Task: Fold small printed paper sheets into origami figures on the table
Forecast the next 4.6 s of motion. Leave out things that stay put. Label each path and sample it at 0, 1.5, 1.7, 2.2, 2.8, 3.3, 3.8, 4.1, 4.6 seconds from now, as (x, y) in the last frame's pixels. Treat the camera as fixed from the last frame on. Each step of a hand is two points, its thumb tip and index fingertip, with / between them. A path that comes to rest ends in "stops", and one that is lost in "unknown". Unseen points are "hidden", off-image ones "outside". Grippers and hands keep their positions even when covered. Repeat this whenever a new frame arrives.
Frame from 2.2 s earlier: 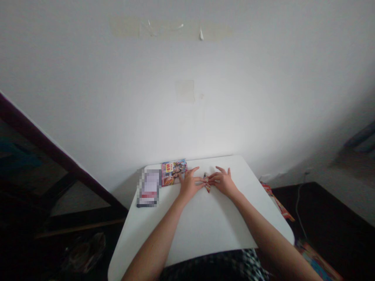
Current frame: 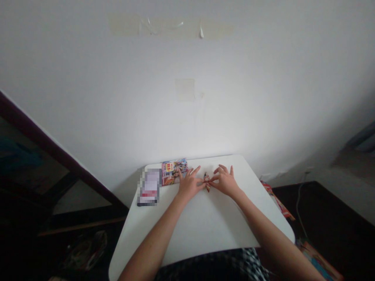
left hand: (205, 185)/(205, 183) (205, 183)/(206, 181) (204, 184)/(205, 182) (204, 184)/(206, 182) (204, 184)/(204, 176) (204, 182)/(204, 173) (206, 180)/(207, 176) stops
right hand: (209, 183)/(209, 182) (209, 182)/(209, 181) (209, 182)/(209, 182) (209, 183)/(209, 182) (209, 181)/(208, 176) (209, 180)/(207, 173) (210, 175)/(209, 173) (210, 177)/(209, 174) (209, 177)/(207, 176)

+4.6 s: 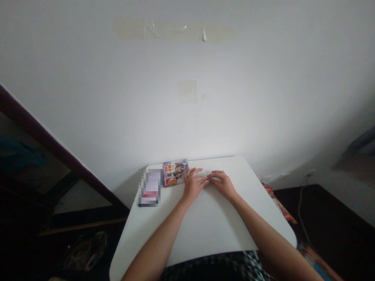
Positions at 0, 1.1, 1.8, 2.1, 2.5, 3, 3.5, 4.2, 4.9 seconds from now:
folded paper origami figure: (209, 178) (209, 178) (210, 180) (209, 183) (209, 184) stops

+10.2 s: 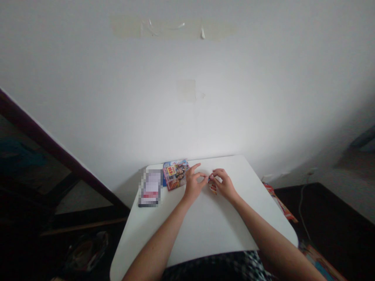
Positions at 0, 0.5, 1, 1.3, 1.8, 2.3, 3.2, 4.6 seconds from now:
folded paper origami figure: (213, 184) (211, 184) (213, 185) (213, 185) (214, 186) (208, 178) (208, 177) (209, 180)

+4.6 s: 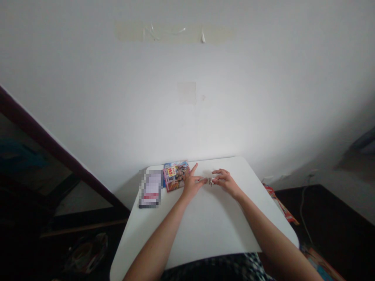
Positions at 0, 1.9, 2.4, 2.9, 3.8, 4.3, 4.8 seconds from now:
folded paper origami figure: (209, 181) (210, 182) (210, 182) (207, 180) (213, 173) stops
right hand: (212, 180)/(212, 183) (213, 180)/(215, 184) (213, 181)/(216, 185) (214, 179)/(215, 182) (223, 175)/(222, 178) (218, 178)/(218, 173) (220, 175)/(219, 173)

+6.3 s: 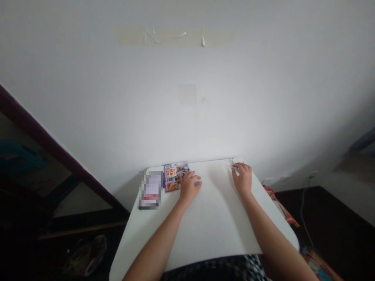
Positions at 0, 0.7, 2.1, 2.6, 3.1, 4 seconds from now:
colorful printed sheet with yellow label: (178, 177) (179, 180) (212, 183) stops
left hand: (199, 182)/(201, 179) (193, 180)/(192, 180) (210, 190)/(212, 184) (208, 186)/(210, 177) (208, 187)/(208, 175) (208, 185)/(207, 175)
right hand: (234, 169)/(232, 166) (214, 184)/(210, 177) (217, 180)/(212, 176) (214, 180)/(210, 173) (214, 181)/(212, 171) (217, 178)/(217, 169)

